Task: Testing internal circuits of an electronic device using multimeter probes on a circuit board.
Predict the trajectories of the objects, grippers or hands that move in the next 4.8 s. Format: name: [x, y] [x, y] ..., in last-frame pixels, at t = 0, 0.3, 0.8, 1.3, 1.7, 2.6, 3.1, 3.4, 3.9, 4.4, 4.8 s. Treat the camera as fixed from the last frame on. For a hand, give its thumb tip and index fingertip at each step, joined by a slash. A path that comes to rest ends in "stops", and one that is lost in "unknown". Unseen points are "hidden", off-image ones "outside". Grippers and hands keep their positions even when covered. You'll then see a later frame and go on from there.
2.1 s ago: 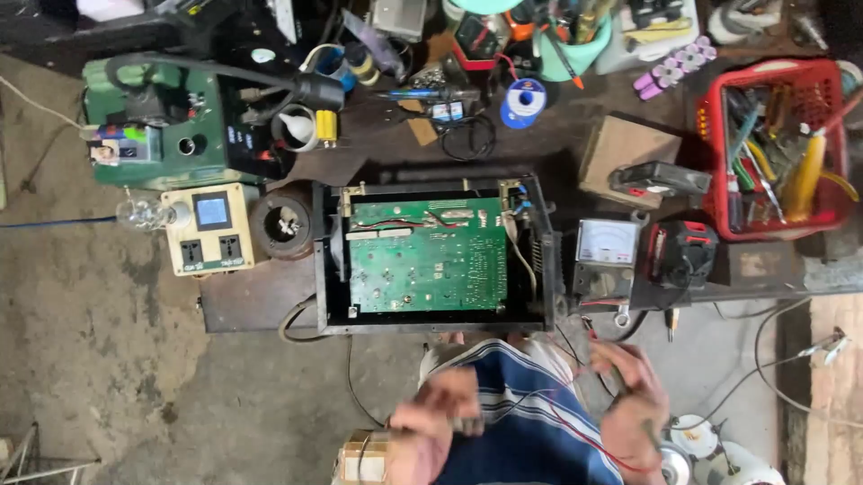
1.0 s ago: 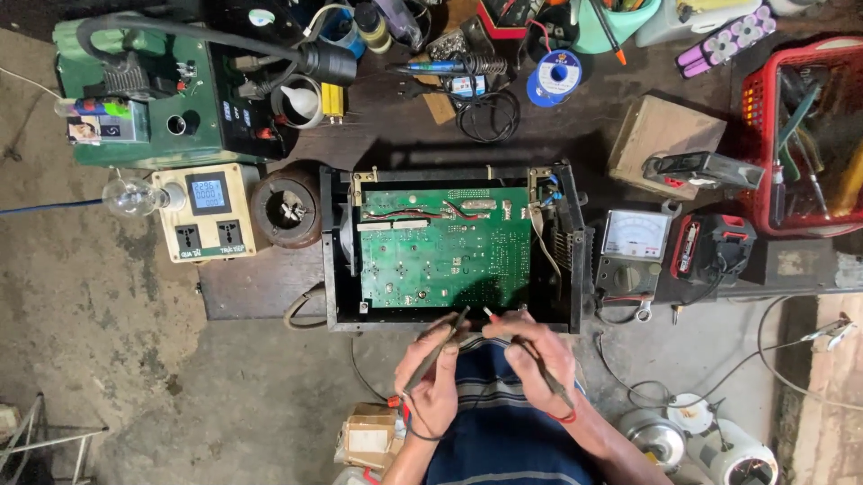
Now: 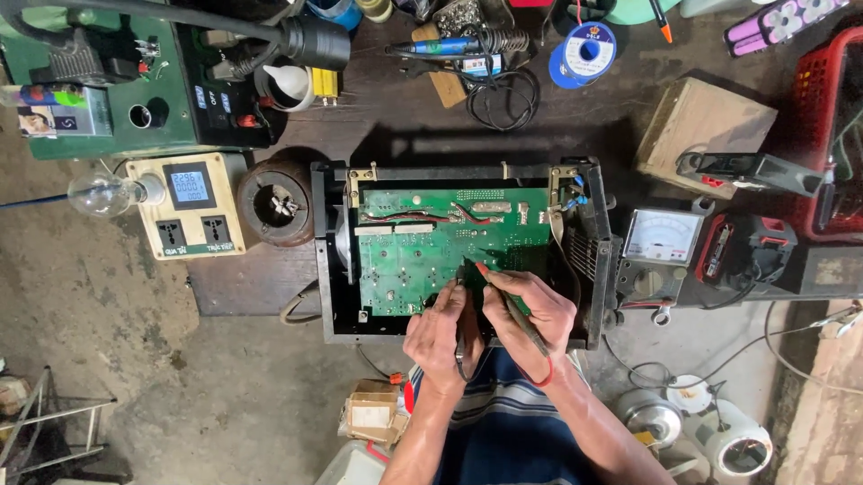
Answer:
left hand: [464, 303]/[465, 288] [465, 299]/[465, 287] [464, 300]/[465, 283] [456, 294]/[453, 287] [465, 301]/[465, 280] [469, 297]/[465, 282] [470, 297]/[466, 284] [469, 297]/[467, 284] [469, 298]/[466, 281] [464, 296]/[458, 282] [467, 287]/[464, 270]

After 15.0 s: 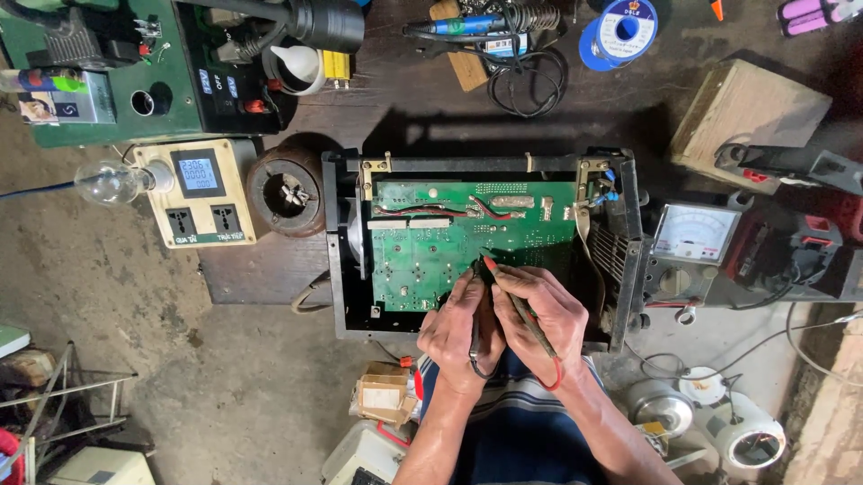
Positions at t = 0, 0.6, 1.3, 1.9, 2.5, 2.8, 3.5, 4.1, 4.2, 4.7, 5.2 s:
red multimeter probe: [520, 306] [521, 307] [521, 308] [521, 306] [522, 304] [519, 304] [502, 305] stops
left hand: [492, 291]/[481, 282] [503, 292]/[488, 285] [475, 300]/[470, 281] [473, 304]/[468, 280] [474, 303]/[469, 278] [474, 298]/[469, 274] [482, 298]/[475, 276] stops
right hand: [496, 285]/[493, 280] [496, 286]/[493, 280] [495, 284]/[494, 280] [496, 284]/[495, 278] [498, 282]/[497, 278] [493, 285]/[492, 278] [478, 286]/[475, 278] stops

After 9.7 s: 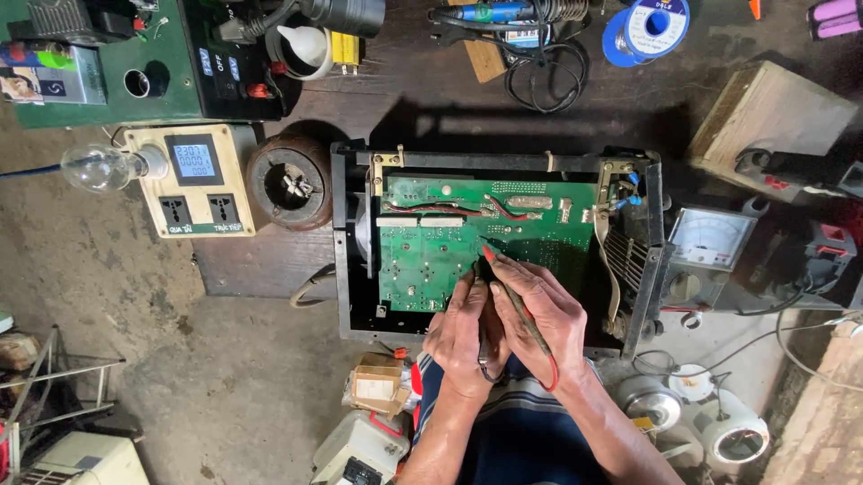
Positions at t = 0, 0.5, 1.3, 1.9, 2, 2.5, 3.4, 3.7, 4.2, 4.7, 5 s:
red multimeter probe: [518, 300] [519, 304] [542, 321] [543, 314] [543, 313] [545, 317] [540, 317] [538, 316] [537, 312] stops
right hand: [496, 285]/[492, 266] [497, 288]/[493, 272] [527, 288]/[521, 291] [518, 287]/[521, 283] [518, 286]/[521, 282] [522, 288]/[523, 287] [517, 289]/[516, 288] [513, 294]/[516, 290] [510, 294]/[514, 287] stops

